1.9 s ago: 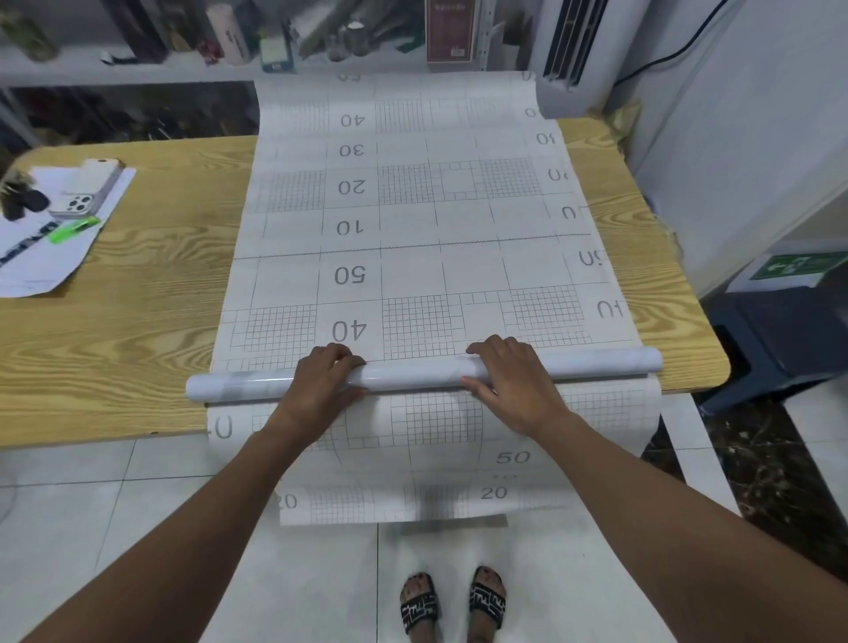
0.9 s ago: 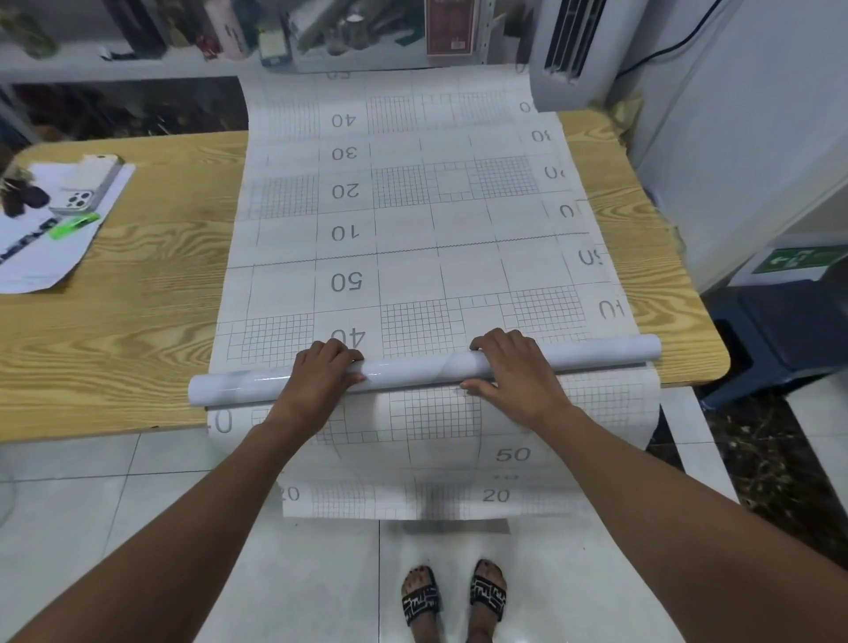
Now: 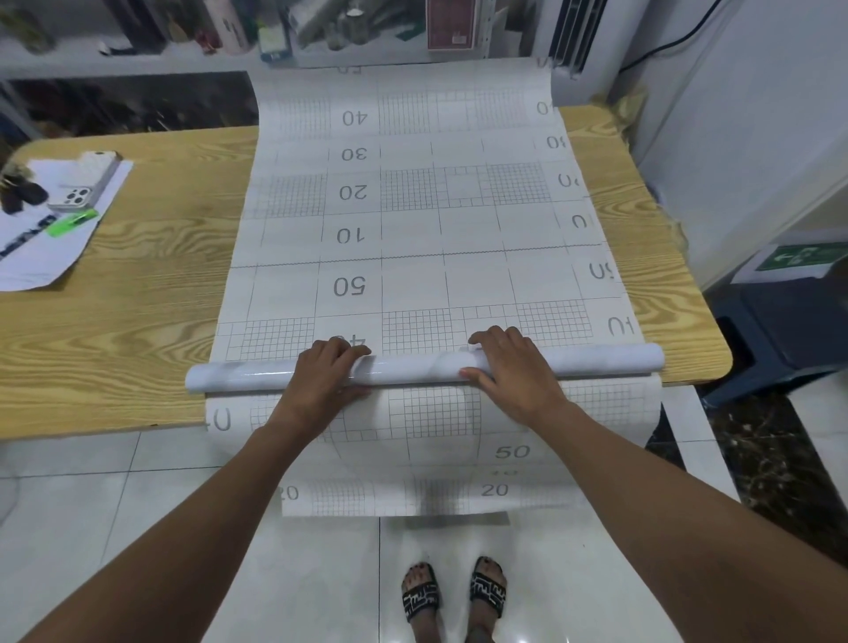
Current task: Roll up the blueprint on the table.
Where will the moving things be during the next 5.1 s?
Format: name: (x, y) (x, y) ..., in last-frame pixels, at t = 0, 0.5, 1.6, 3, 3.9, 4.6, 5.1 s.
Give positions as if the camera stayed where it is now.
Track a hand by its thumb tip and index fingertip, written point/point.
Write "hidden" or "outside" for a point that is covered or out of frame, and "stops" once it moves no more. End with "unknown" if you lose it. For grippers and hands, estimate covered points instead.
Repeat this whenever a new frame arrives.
left hand: (361, 400)/(364, 357) (361, 391)/(364, 356) (364, 370)/(363, 354) (366, 394)/(367, 355) (362, 398)/(364, 358) (364, 384)/(361, 356) (363, 368)/(363, 353)

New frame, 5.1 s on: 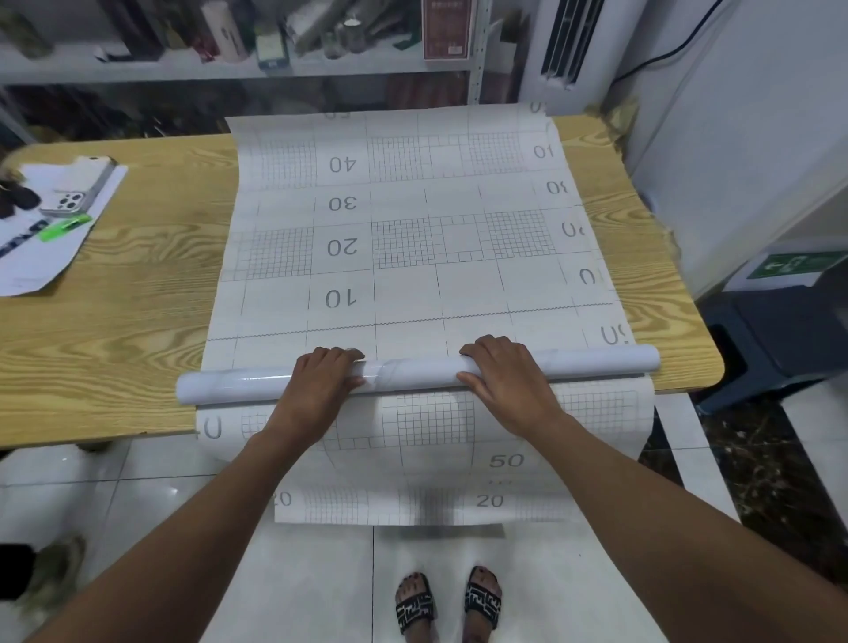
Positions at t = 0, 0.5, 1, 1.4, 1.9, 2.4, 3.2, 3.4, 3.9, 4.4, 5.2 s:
white grid-printed paper roll (blueprint): (419, 374) (419, 368) (420, 365) (419, 361) stops
left hand: (357, 376)/(356, 361) (358, 363)/(356, 360) (360, 359)/(356, 345) (376, 377)/(365, 344) (375, 386)/(367, 344) (368, 387)/(366, 340) (362, 372)/(362, 344) (360, 381)/(363, 342) (360, 363)/(358, 339) (363, 358)/(360, 342) (359, 371)/(357, 344)
right hand: (462, 369)/(467, 358) (458, 368)/(464, 354) (455, 381)/(464, 344) (453, 364)/(465, 349) (452, 353)/(461, 342) (454, 342)/(459, 344) (449, 352)/(457, 343) (452, 349)/(460, 341) (453, 353)/(465, 337) (451, 370)/(465, 340) (454, 348)/(466, 346)

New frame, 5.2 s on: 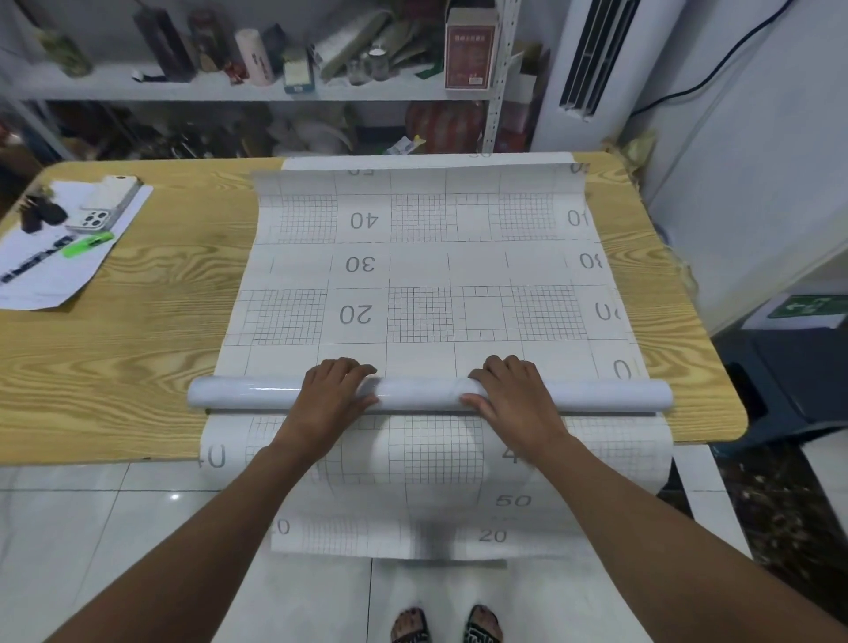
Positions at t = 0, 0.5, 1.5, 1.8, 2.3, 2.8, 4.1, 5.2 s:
left hand: (367, 405)/(366, 377) (372, 416)/(370, 383) (374, 415)/(363, 381) (377, 407)/(365, 382) (375, 400)/(363, 390) (375, 385)/(371, 356) (389, 431)/(376, 382) (373, 424)/(373, 383)
right hand: (466, 388)/(477, 384) (465, 386)/(477, 383) (471, 384)/(478, 380) (466, 390)/(477, 377) (465, 396)/(477, 382) (459, 411)/(478, 374) (463, 398)/(478, 386) (466, 397)/(476, 388)

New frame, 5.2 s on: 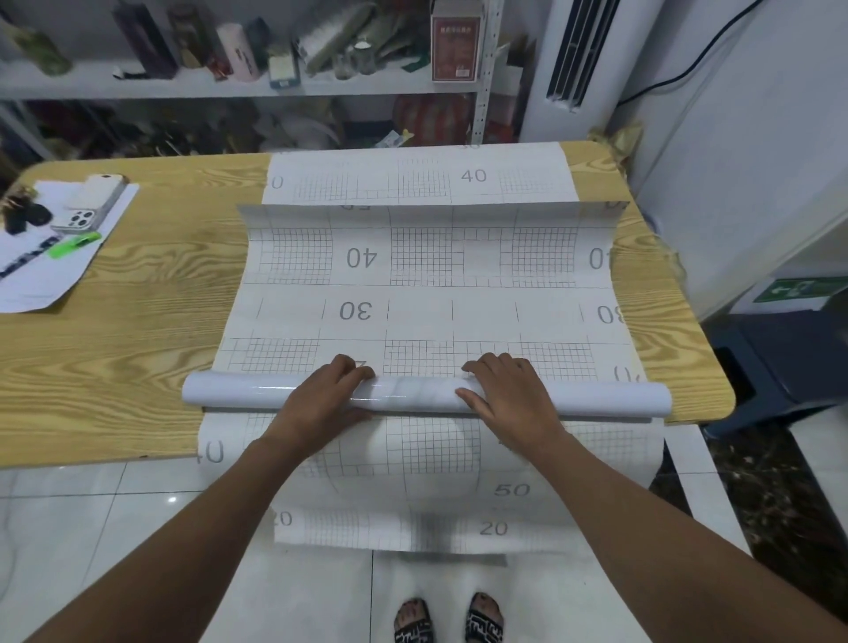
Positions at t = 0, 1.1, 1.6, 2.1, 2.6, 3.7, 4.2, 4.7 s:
left hand: (370, 415)/(369, 375) (370, 391)/(361, 367) (370, 383)/(363, 379) (372, 384)/(368, 367) (374, 412)/(375, 365) (368, 424)/(370, 379) (376, 406)/(370, 373) (373, 392)/(369, 365)

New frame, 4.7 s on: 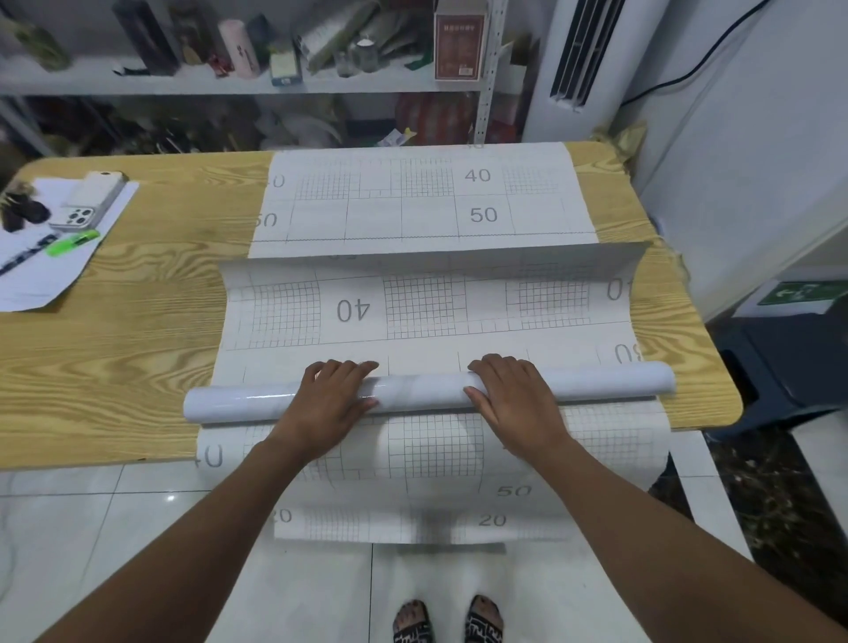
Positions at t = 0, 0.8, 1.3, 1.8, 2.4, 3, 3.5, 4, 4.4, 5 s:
white grid-printed paper roll (blueprint): (429, 391) (427, 386) (425, 384) (426, 377) (425, 370) (426, 366) (425, 361) (426, 362) stops
left hand: (375, 395)/(371, 367) (375, 379)/(369, 355) (370, 378)/(368, 367) (379, 385)/(370, 360) (381, 394)/(371, 356) (378, 397)/(371, 352) (378, 383)/(370, 342) (379, 367)/(369, 351) (375, 364)/(370, 355) (375, 364)/(369, 346)
right hand: (471, 382)/(477, 372) (461, 386)/(477, 367) (457, 386)/(474, 364) (457, 378)/(471, 360) (460, 357)/(472, 357) (459, 349)/(472, 347) (460, 344)/(471, 338) (460, 347)/(470, 340) (459, 355)/(469, 345) (451, 377)/(470, 352)

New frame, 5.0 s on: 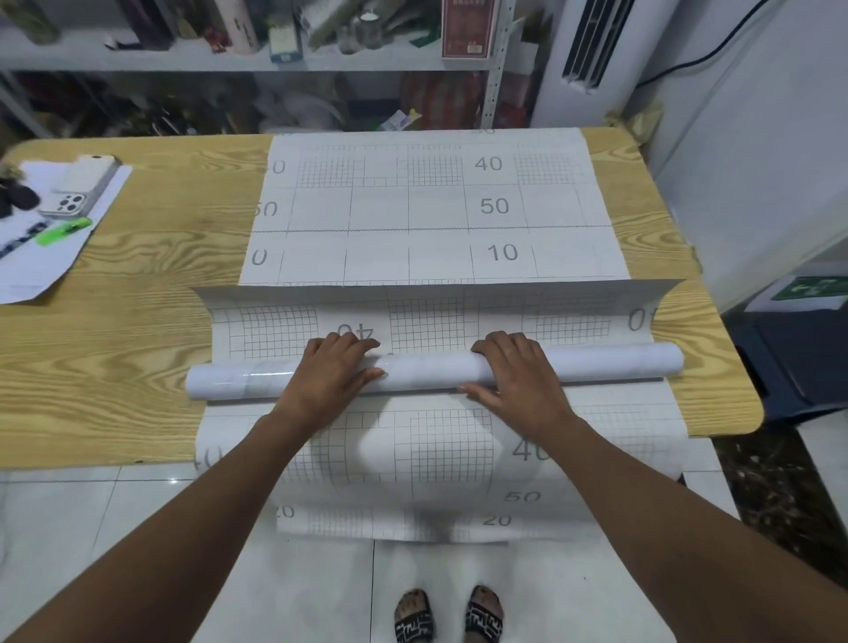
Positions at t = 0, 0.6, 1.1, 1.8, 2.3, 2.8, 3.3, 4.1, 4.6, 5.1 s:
white grid-printed paper roll (blueprint): (433, 370) (435, 372) (438, 380) (440, 375) (441, 371) (441, 362) (441, 353) (440, 343) (439, 341) (438, 353)
left hand: (381, 366)/(374, 345) (389, 400)/(383, 355) (382, 408)/(384, 362) (387, 388)/(382, 358) (387, 377)/(378, 351) (387, 360)/(374, 346) (382, 337)/(377, 321) (389, 368)/(386, 329) (397, 349)/(389, 326) (391, 350)/(390, 329)
right hand: (461, 381)/(480, 353) (462, 373)/(475, 350) (470, 369)/(484, 366) (476, 362)/(485, 351) (474, 372)/(489, 351) (478, 373)/(495, 343) (477, 365)/(493, 337) (480, 342)/(493, 327) (476, 343)/(492, 328) (477, 350)/(492, 334)

